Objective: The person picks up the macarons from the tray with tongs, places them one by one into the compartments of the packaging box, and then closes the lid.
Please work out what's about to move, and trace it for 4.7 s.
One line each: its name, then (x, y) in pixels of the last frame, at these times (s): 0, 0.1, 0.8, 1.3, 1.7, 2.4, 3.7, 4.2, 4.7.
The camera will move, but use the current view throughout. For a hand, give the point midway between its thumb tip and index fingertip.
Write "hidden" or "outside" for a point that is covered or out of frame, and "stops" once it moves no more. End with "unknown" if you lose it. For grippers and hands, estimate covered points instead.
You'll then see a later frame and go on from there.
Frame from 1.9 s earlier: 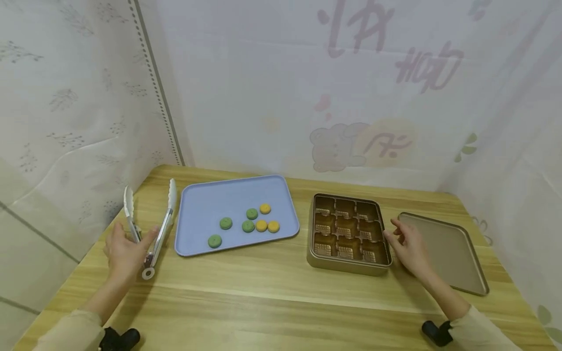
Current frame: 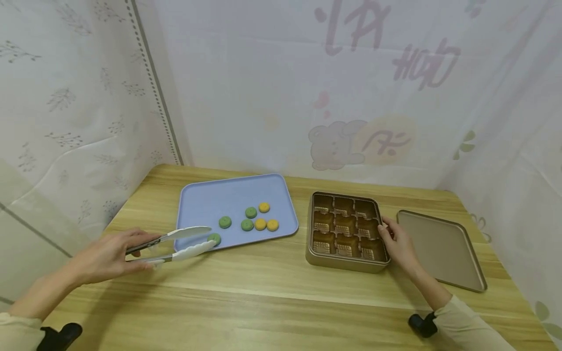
metal tongs with white tips: (156, 250) (157, 249) (160, 239) (160, 239) (160, 240) (175, 233) (275, 232) (284, 231) (286, 231)
green macaron: (214, 239) (214, 239) (214, 239) (216, 234) (215, 234) (230, 226) (323, 234) (329, 236) (329, 236)
left hand: (147, 253) (148, 252) (158, 242) (157, 241) (157, 242) (171, 235) (271, 234) (279, 234) (280, 234)

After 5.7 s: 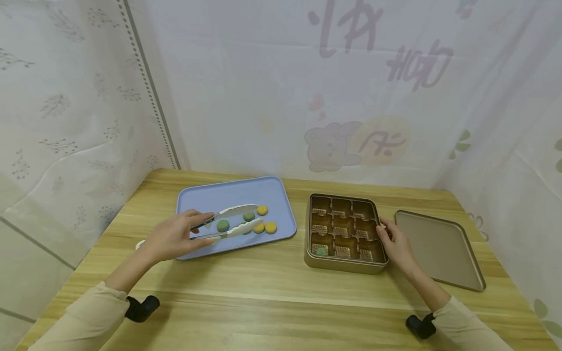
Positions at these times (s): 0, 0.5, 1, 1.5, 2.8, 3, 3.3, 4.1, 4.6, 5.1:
metal tongs with white tips: (209, 227) (171, 242) (172, 241) (172, 240) (183, 233) (189, 231) (196, 229) (246, 224) (291, 232) (302, 236)
green macaron: (223, 225) (223, 225) (223, 225) (223, 224) (235, 216) (241, 215) (248, 213) (296, 215) (340, 232) (348, 240)
left hand: (206, 231) (170, 242) (171, 241) (171, 240) (182, 234) (187, 232) (193, 229) (244, 226) (288, 235) (298, 238)

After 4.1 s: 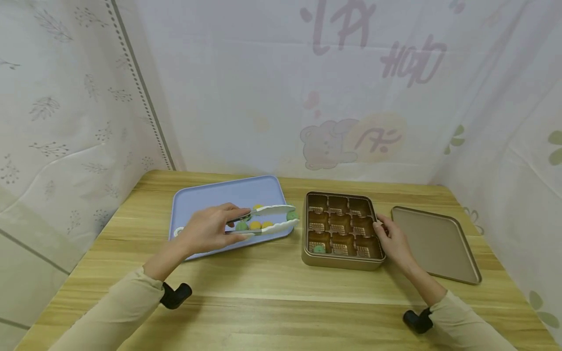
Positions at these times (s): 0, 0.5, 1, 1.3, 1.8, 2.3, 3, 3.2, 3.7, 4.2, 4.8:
metal tongs with white tips: (242, 224) (287, 231) (299, 235) (302, 235) (303, 236) (303, 236) (278, 232) (259, 233) (211, 241) (193, 245) (194, 242)
green macaron: (292, 214) (337, 230) (345, 238) (348, 240) (348, 241) (338, 250) stops
left hand: (240, 226) (284, 234) (295, 237) (300, 239) (301, 240) (300, 241) (274, 235) (255, 236) (210, 241) (191, 245) (192, 243)

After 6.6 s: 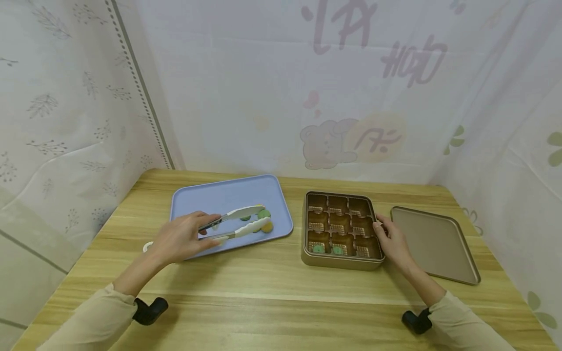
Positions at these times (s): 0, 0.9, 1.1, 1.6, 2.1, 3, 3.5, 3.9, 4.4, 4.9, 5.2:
metal tongs with white tips: (214, 230) (266, 218) (271, 217) (276, 217) (278, 217) (278, 217) (265, 217) (235, 223) (205, 226) (197, 226) (198, 226)
green macaron: (263, 214) (311, 210) (316, 212) (319, 215) (320, 215) (314, 226) stops
left hand: (212, 230) (263, 220) (269, 218) (274, 219) (277, 219) (276, 219) (264, 220) (232, 223) (202, 226) (195, 227) (196, 227)

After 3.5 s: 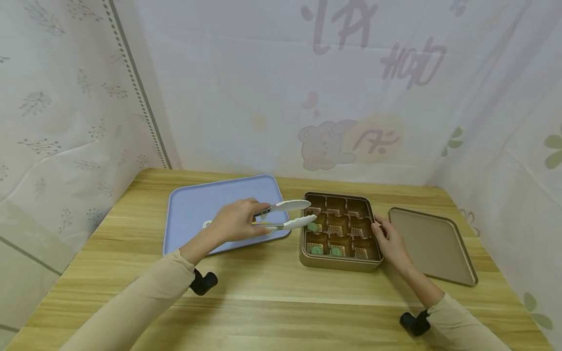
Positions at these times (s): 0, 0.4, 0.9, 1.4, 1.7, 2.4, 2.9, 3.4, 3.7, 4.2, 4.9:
metal tongs with white tips: (263, 218) (233, 224) (202, 227) (195, 227) (195, 226) (197, 226) (196, 226) (200, 224) (210, 222) (243, 219) (283, 223)
green macaron: (242, 215) (242, 215) (242, 215) (242, 215) (242, 215) (243, 214) (242, 214) (248, 209) (259, 208) (290, 207) (331, 216)
left hand: (262, 221) (230, 223) (199, 227) (192, 228) (193, 228) (195, 227) (194, 228) (198, 226) (207, 224) (239, 221) (281, 224)

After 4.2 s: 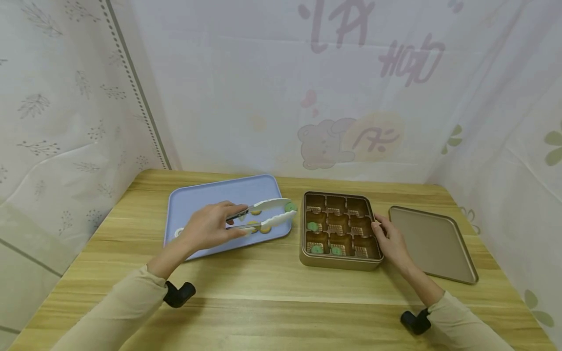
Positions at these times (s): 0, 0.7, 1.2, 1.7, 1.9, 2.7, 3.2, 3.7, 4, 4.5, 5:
metal tongs with white tips: (242, 219) (283, 222) (294, 221) (300, 221) (301, 223) (291, 223) (241, 232) (211, 240) (204, 238) stops
green macaron: (290, 207) (330, 216) (339, 217) (342, 219) (343, 223) (336, 228) stops
left hand: (239, 221) (281, 223) (293, 222) (300, 222) (300, 225) (288, 225) (239, 234) (210, 240) (203, 240) stops

